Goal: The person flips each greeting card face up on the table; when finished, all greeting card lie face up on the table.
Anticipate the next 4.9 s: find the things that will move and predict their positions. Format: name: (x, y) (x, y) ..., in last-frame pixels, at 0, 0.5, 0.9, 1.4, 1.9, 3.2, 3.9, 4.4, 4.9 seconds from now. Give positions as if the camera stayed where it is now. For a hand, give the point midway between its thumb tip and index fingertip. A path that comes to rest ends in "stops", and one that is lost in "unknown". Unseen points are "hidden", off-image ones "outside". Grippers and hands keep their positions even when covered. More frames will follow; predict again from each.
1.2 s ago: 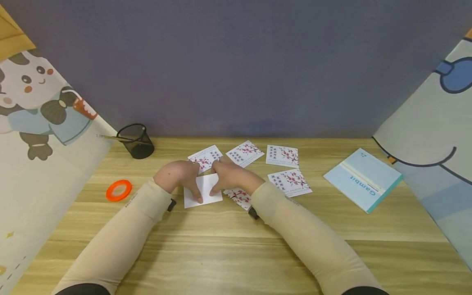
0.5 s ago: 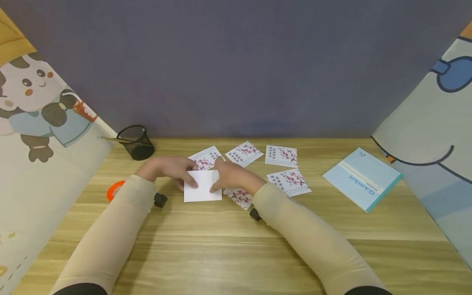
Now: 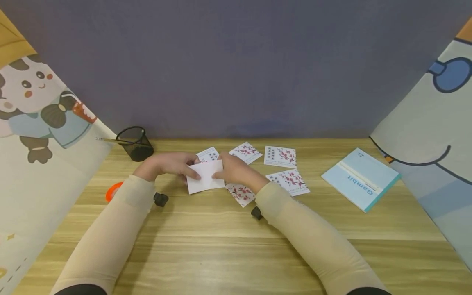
white greeting card with pink blossom print: (206, 176) (208, 166) (216, 151) (216, 147) (218, 149) (210, 167) (205, 184) (200, 190) (198, 192)
left hand: (199, 176) (199, 167) (204, 156) (206, 152) (205, 156) (209, 149) (205, 171) (198, 176) (197, 178)
right hand: (217, 169) (221, 162) (228, 152) (231, 145) (231, 143) (220, 156) (215, 171) (214, 180) (212, 183)

